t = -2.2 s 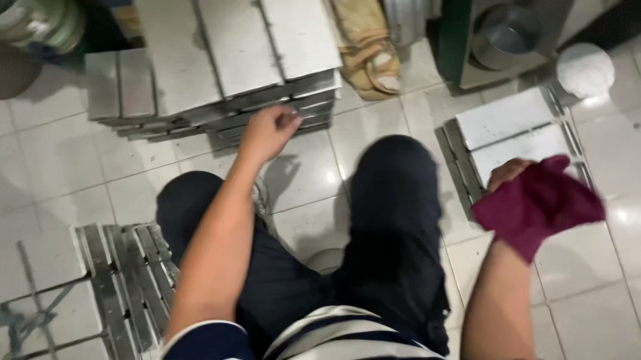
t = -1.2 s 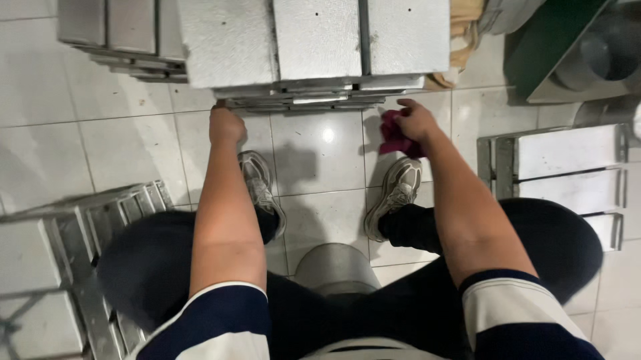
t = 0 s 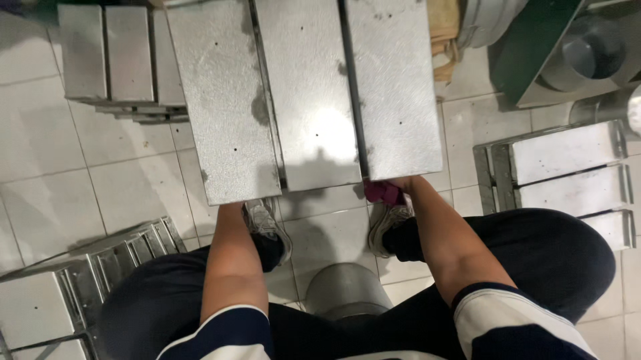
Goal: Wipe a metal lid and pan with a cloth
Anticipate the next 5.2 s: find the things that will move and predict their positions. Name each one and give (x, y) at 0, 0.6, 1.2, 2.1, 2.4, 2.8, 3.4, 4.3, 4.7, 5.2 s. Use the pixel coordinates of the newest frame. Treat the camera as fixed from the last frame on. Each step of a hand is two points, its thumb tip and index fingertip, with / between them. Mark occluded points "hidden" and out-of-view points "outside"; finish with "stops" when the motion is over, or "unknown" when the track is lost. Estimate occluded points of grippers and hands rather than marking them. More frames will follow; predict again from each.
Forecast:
maroon cloth: (383, 192) (536, 20) (415, 122) (573, 38) (389, 99) (385, 5) (405, 1) (379, 47) stops
left hand: (298, 191)/(289, 193) (356, 265)/(333, 266) (385, 110)/(369, 62) (376, 161)/(376, 134) (379, 177)/(373, 170) (364, 178)/(376, 175) (359, 177)/(375, 176) (375, 173)/(377, 177) (375, 174)/(376, 177) (367, 172)/(374, 181)
right hand: (369, 183)/(367, 174) (591, 15)/outside (467, 82)/(445, 91) (597, 80)/(585, 39) (384, 170)/(362, 137) (360, 75)/(355, 31) (360, 47)/(360, 9) (357, 86)/(350, 63) (349, 70)/(363, 22) (360, 63)/(365, 17)

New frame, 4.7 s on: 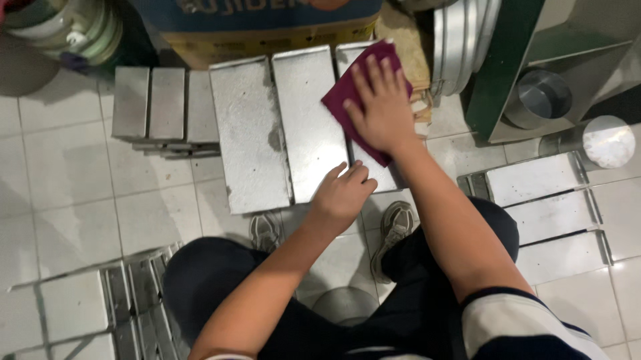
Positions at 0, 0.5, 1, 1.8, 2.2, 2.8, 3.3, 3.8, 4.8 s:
maroon cloth: (367, 95) (366, 98) (369, 109) (394, 153) (405, 158) (433, 196) (439, 200) (431, 200) (434, 200)
flat rectangular metal lid: (373, 118) (373, 118) (373, 118) (373, 118) (373, 118) (418, 155) (412, 178) (409, 245) (407, 281)
left hand: (368, 192)/(369, 194) (361, 190)/(367, 197) (360, 191)/(364, 199) (367, 191)/(383, 175) (378, 195)/(388, 188) (385, 193)/(405, 176) (389, 217)/(404, 202) (423, 296)/(411, 253) (428, 283)/(406, 241)
right hand: (344, 111)/(353, 77) (352, 106)/(354, 74) (351, 127)/(352, 95) (402, 147)/(404, 121) (425, 141)/(408, 142) (405, 202)/(407, 149) (392, 192)/(400, 160) (393, 187)/(390, 166) (392, 186)/(394, 166)

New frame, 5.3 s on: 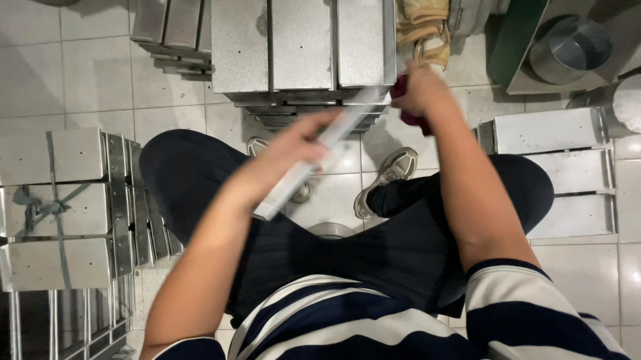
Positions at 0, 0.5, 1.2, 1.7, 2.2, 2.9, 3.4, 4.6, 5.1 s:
maroon cloth: (409, 103) (407, 60) outside outside outside outside outside outside outside
flat rectangular metal lid: (322, 150) (274, 45) outside outside outside outside outside (349, 32) (347, 21)
left hand: (333, 154)/(348, 124) (230, 22)/outside outside outside outside outside outside (339, 32)/(346, 1) (322, 12)/outside

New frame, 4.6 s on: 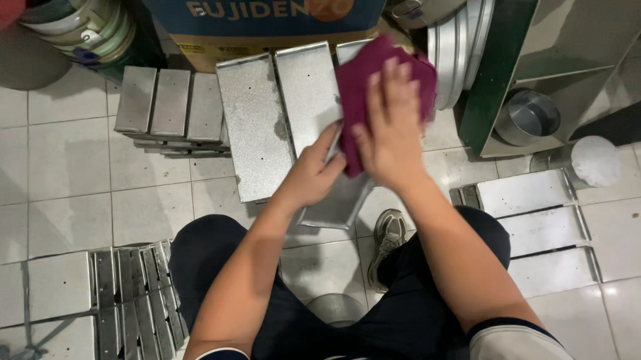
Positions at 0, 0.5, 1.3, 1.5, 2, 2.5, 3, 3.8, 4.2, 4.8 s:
maroon cloth: (383, 90) (388, 74) (342, 125) (346, 99) (373, 98) (385, 85) (307, 144) (357, 121) (347, 116) (379, 106)
flat rectangular metal lid: (356, 150) (352, 140) (314, 91) (342, 100) (361, 123) (368, 129) (240, 85) (351, 145) (347, 132) (351, 134)
left hand: (350, 158)/(352, 126) (333, 143)/(338, 119) (274, 120)/(282, 97) (307, 135)/(320, 122) (325, 145)/(347, 145) (339, 144)/(355, 153) (223, 102)/(230, 83) (363, 145)/(357, 121) (358, 152)/(356, 126) (336, 148)/(365, 149)
right hand: (362, 121)/(385, 74) (358, 128)/(379, 80) (306, 182)/(302, 146) (325, 150)/(337, 108) (337, 140)/(348, 97) (353, 131)/(365, 90) (324, 170)/(309, 160) (371, 136)/(381, 91) (351, 151)/(359, 98) (382, 123)/(381, 88)

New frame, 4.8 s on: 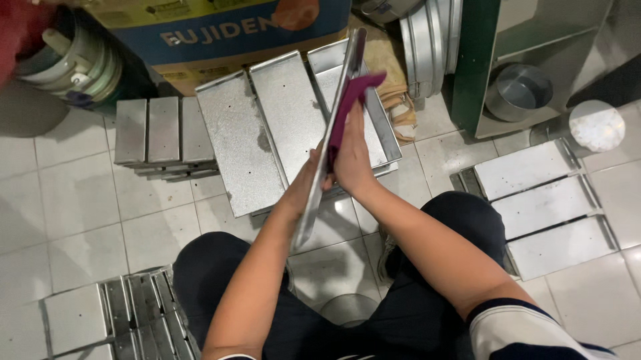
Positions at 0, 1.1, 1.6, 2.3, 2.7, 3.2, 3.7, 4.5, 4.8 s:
maroon cloth: (349, 108) (316, 114) (327, 111) (345, 119) (321, 148) (378, 97) (367, 110) (357, 122) (380, 95)
flat rectangular metal lid: (329, 138) (302, 125) (329, 134) (330, 140) (289, 116) (321, 128) (323, 175) (304, 176) (286, 132)
left hand: (313, 154)/(347, 150) (273, 132)/(311, 109) (296, 144)/(343, 134) (302, 146)/(313, 140) (290, 128)/(295, 119) (316, 143)/(287, 100) (326, 183)/(329, 133) (309, 176)/(311, 126) (276, 146)/(251, 98)
right hand: (352, 124)/(349, 90) (305, 155)/(310, 101) (312, 150)/(328, 94) (352, 108)/(364, 69) (327, 129)/(330, 104) (417, 70)/(383, 85) (382, 97)/(373, 114) (369, 102)/(377, 127) (416, 58)/(381, 58)

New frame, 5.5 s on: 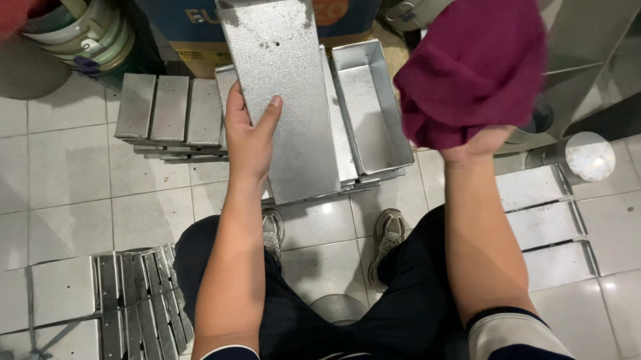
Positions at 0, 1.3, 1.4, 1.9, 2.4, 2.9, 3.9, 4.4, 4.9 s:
maroon cloth: (473, 72) (404, 99) (412, 95) (419, 87) (432, 78) (422, 161) (346, 202) (382, 217) (385, 221)
flat rectangular metal lid: (285, 95) (288, 99) (289, 99) (287, 97) (299, 107) (312, 185) (348, 230) (346, 213) (351, 202)
left hand: (278, 105)/(256, 79) (265, 99)/(269, 90) (265, 96)/(271, 94) (260, 97)/(267, 90) (284, 120)/(274, 104) (300, 195)/(300, 178) (309, 239)/(342, 215) (325, 223)/(316, 199) (337, 205)/(308, 166)
right hand: (526, 93)/(493, 48) (433, 82)/(428, 84) (444, 84)/(441, 87) (477, 69)/(453, 65) (474, 76)/(455, 68) (412, 197)/(403, 187) (343, 252)/(345, 237) (391, 201)/(387, 187) (379, 225)/(365, 223)

